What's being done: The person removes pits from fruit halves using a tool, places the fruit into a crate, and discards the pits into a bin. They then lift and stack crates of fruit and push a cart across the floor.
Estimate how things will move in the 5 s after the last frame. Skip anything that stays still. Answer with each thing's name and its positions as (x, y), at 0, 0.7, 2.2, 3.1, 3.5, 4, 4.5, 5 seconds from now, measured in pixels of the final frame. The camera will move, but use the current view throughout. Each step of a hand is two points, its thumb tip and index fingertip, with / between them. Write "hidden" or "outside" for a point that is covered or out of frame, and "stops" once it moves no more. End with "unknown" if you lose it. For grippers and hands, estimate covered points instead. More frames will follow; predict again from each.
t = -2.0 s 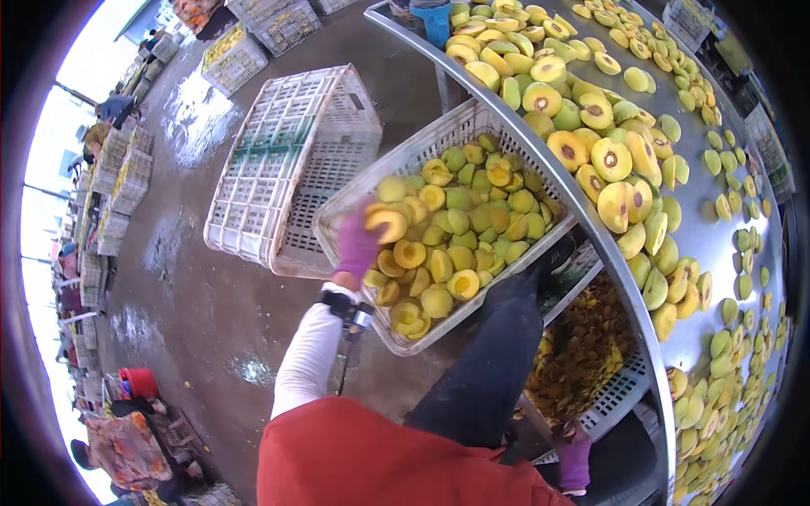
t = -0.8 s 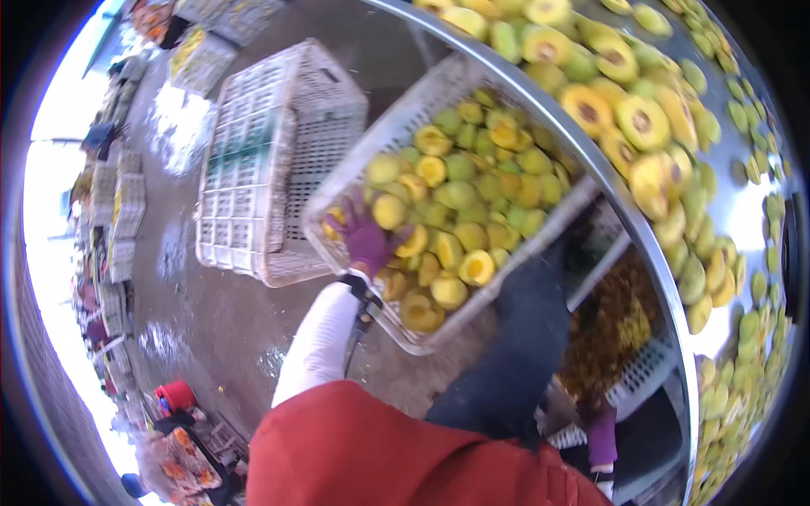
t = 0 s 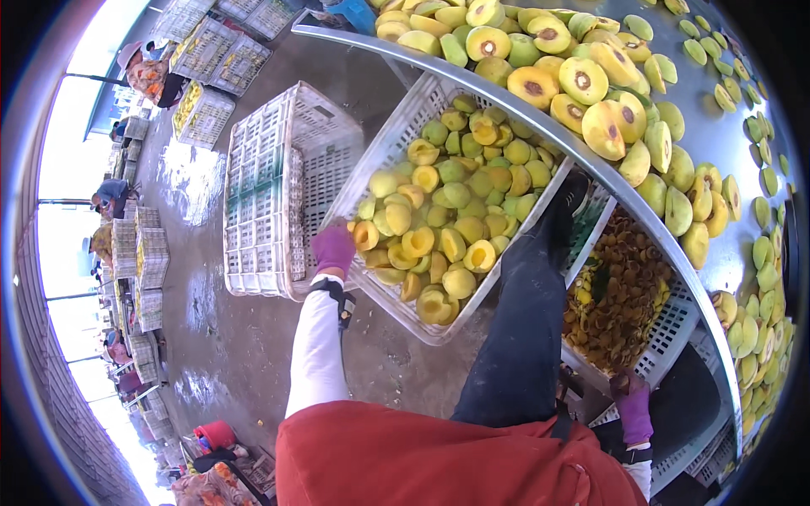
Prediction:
pitting tool with wooden handle: (623, 383) (617, 379) (619, 382) (620, 375) (623, 378) (619, 379) (648, 462) (657, 408)
left hand: (346, 235)/(339, 224) (378, 228)/(370, 216) (462, 225)/(462, 180) (381, 206)/(345, 189) (435, 233)/(416, 200) (493, 255)/(483, 224) (429, 280)/(407, 262) (429, 243)/(422, 219)
right hand: (615, 383)/(618, 371) (612, 379)/(614, 368) (611, 387)/(613, 374) (610, 377)/(614, 367) (615, 383)/(617, 369) (607, 387)/(611, 369) (639, 467)/(647, 463) (646, 422)/(651, 411)

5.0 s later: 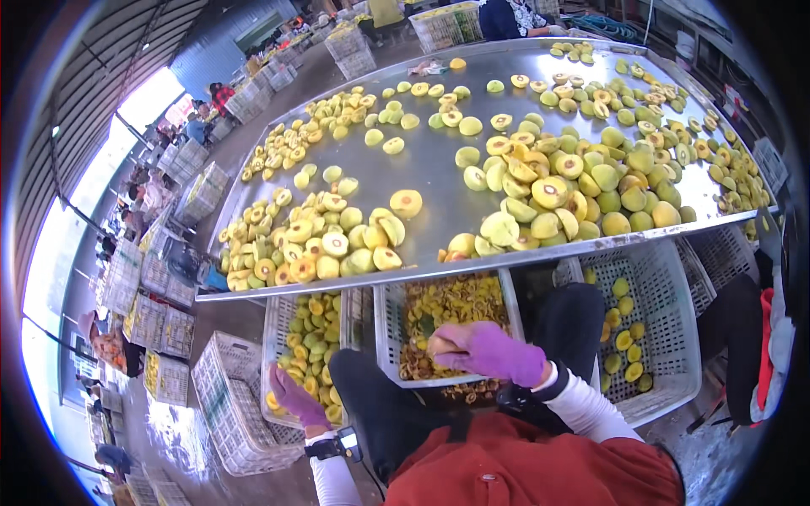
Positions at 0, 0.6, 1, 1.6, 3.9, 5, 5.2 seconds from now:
pitting tool with wooden handle: (442, 345) (500, 301) (507, 205) (500, 169) (473, 256) (494, 254) (499, 254)
left hand: (280, 371)/(277, 365) (439, 266)/(420, 262) (458, 255)/(442, 268) (316, 266)/(312, 271) (350, 169)/(355, 170) (489, 104)/(493, 110) (502, 150)/(506, 146)
right hand: (440, 360)/(446, 351) (494, 313)/(498, 298) (510, 211)/(509, 194) (485, 176)/(487, 167) (486, 243)/(490, 231) (501, 261)/(504, 238) (491, 247)/(501, 230)

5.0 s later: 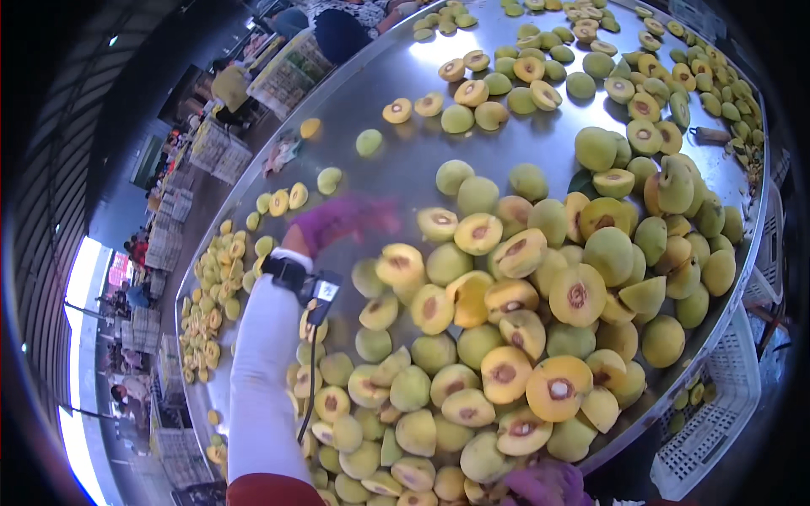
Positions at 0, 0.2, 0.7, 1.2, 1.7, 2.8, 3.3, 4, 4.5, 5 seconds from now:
pitting tool with wooden handle: outside outside (587, 490) outside outside outside outside outside outside outside
left hand: (363, 201)/(374, 197) (422, 255)/(423, 238) (450, 396)/(439, 369) outside outside outside outside outside outside outside
right hand: (510, 498)/(504, 486) (490, 493)/(495, 480) (546, 490)/(555, 468) outside outside outside outside outside outside outside

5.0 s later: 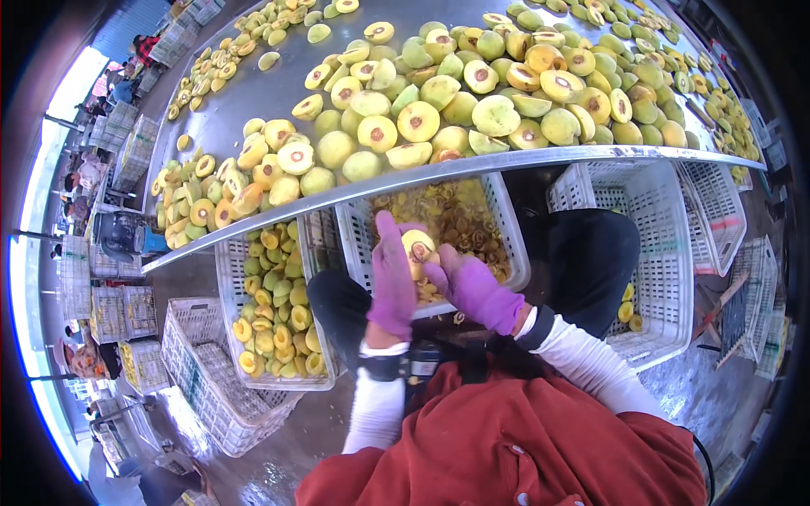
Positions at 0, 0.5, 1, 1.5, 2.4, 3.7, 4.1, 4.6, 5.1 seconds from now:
pitting tool with wooden handle: (433, 259) (433, 267) (422, 270) (473, 302) (450, 264) (469, 253) (482, 229) (466, 239) (449, 251)
left hand: (372, 220)/(417, 233) (400, 237)/(431, 236) (416, 247)/(411, 229) (456, 258)/(455, 254) (295, 208)/(285, 210) (424, 144)/(418, 122) (474, 89)/(470, 74) (433, 183)/(435, 168) (440, 221)/(423, 195)
right hand: (426, 266)/(437, 264) (429, 280)/(437, 265) (421, 273)/(426, 300) (449, 293)/(457, 302) (443, 269)/(454, 267) (465, 258)/(474, 256) (473, 234)/(481, 232) (442, 219)/(446, 201) (445, 276)/(441, 251)

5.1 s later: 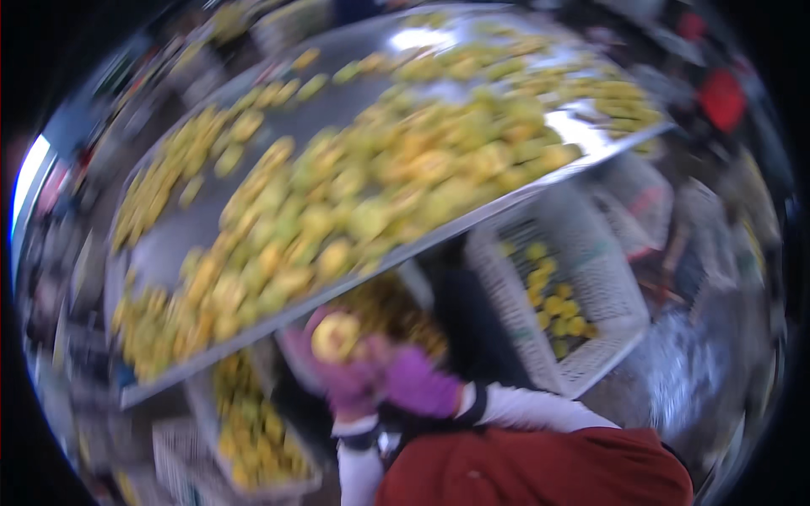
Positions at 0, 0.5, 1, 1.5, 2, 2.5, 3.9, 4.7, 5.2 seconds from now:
pitting tool with wooden handle: (367, 355) (354, 369) (372, 385) (369, 374) (339, 368) (380, 346) (354, 383) (360, 383) (386, 387)
yellow peach half: (337, 338) (331, 364) (329, 359) (350, 358) (311, 367) hidden hidden hidden hidden
yellow peach half: hidden hidden hidden hidden hidden hidden (334, 383) (343, 382) (367, 365)
left hand: (344, 339)/(329, 318) (290, 370)/(316, 342) (323, 355)/(319, 341) (329, 353)/(332, 346) (263, 373)/(299, 345) (282, 311)/(247, 303) (329, 368)/(327, 359) (333, 358)/(348, 355) (357, 352)/(360, 351)
right hand: (370, 375)/(360, 357) (347, 384)/(357, 362) (350, 367)/(365, 391) (366, 360)/(374, 387) (337, 378)/(350, 373) (379, 354)/(391, 358) (360, 389)/(365, 380) (361, 399)/(366, 381) (375, 384)/(386, 395)

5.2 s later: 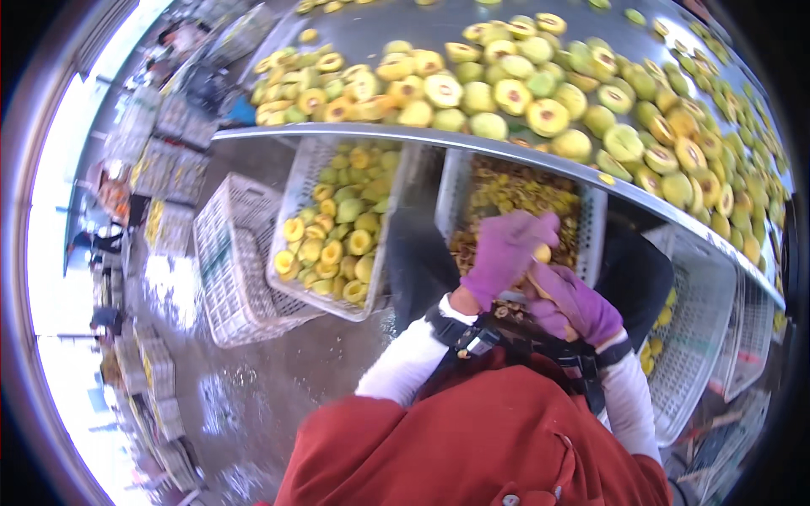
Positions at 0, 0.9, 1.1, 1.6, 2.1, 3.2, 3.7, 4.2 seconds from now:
pitting tool with wooden handle: (542, 287) (540, 250) (533, 205) (533, 232) (526, 201) (497, 38) (602, 171) (519, 264)
yellow peach half: (540, 253) (423, 218) hidden hidden hidden hidden hidden hidden
yellow peach half: hidden hidden (441, 129) (468, 127) (446, 128) (433, 130) hidden hidden
yellow peach half: hidden hidden hidden hidden hidden hidden (587, 145) (491, 230)
left hand: (545, 234)/(543, 235) (421, 201)/(425, 202) (347, 158)/(340, 165) (491, 127)/(472, 120) (459, 116)/(442, 98) (455, 130)/(433, 102) (559, 199)/(531, 132) (476, 205)/(495, 199)
right hand: (535, 276)/(533, 294) (549, 232)/(538, 243) (522, 214)/(537, 206) (529, 237)/(536, 241) (517, 212)/(539, 210) (495, 46)/(495, 40) (582, 147)/(577, 104) (511, 280)/(529, 263)

